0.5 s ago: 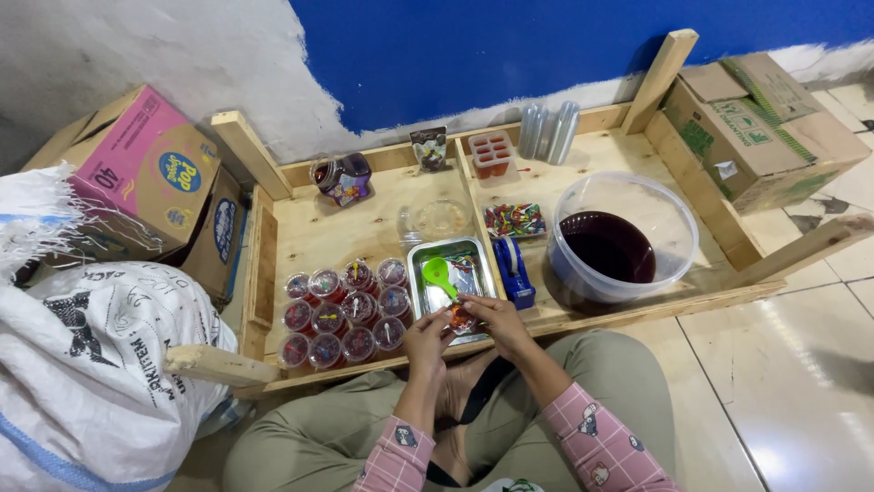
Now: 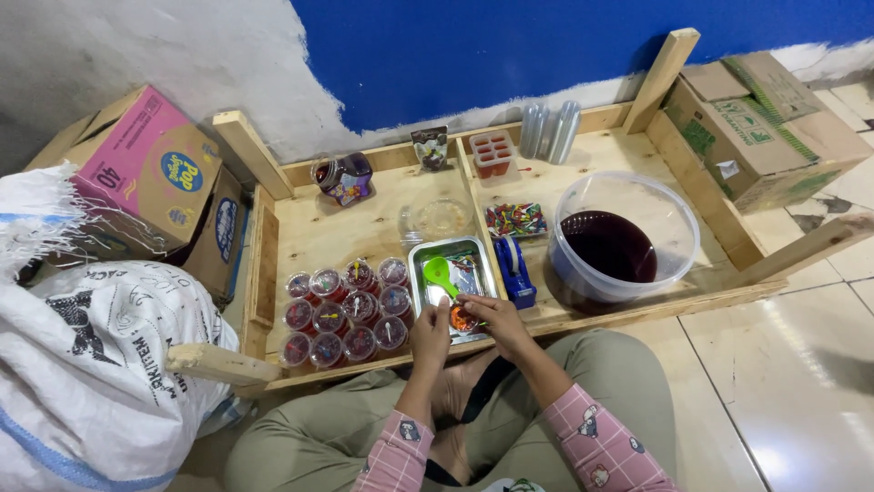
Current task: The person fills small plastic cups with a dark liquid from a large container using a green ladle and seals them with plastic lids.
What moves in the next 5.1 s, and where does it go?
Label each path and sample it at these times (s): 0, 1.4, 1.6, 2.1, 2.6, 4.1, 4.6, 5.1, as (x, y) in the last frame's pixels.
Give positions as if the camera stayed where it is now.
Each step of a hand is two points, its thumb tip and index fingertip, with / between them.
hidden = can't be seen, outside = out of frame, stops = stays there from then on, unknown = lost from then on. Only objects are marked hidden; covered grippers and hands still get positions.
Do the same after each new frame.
right hand: (464, 308)/(463, 295) (465, 295)/(463, 298) (462, 294)/(460, 299) (465, 292)/(470, 313) (464, 294)/(470, 316) (471, 289)/(473, 313) (465, 297)/(475, 317) (469, 291)/(477, 313)

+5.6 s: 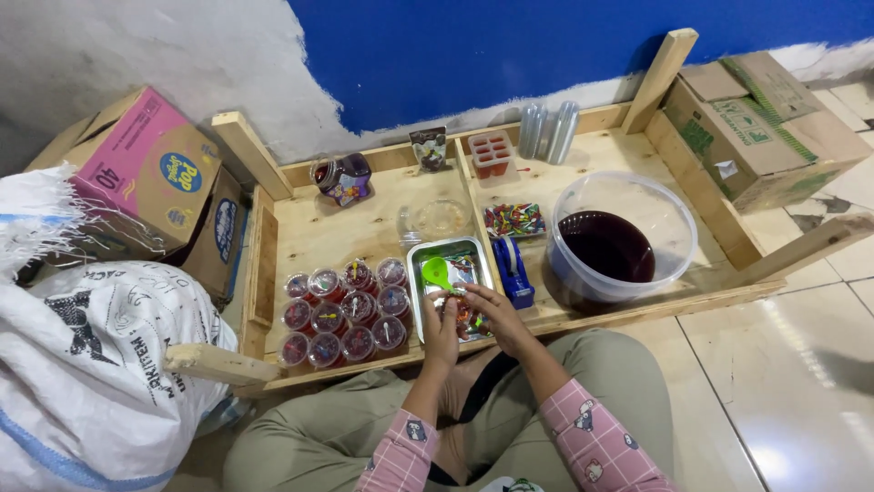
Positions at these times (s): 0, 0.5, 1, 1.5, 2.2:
left hand: (449, 297)/(445, 292) (448, 297)/(448, 291) (451, 300)/(452, 294) (453, 299)/(453, 323) (456, 302)/(455, 325)

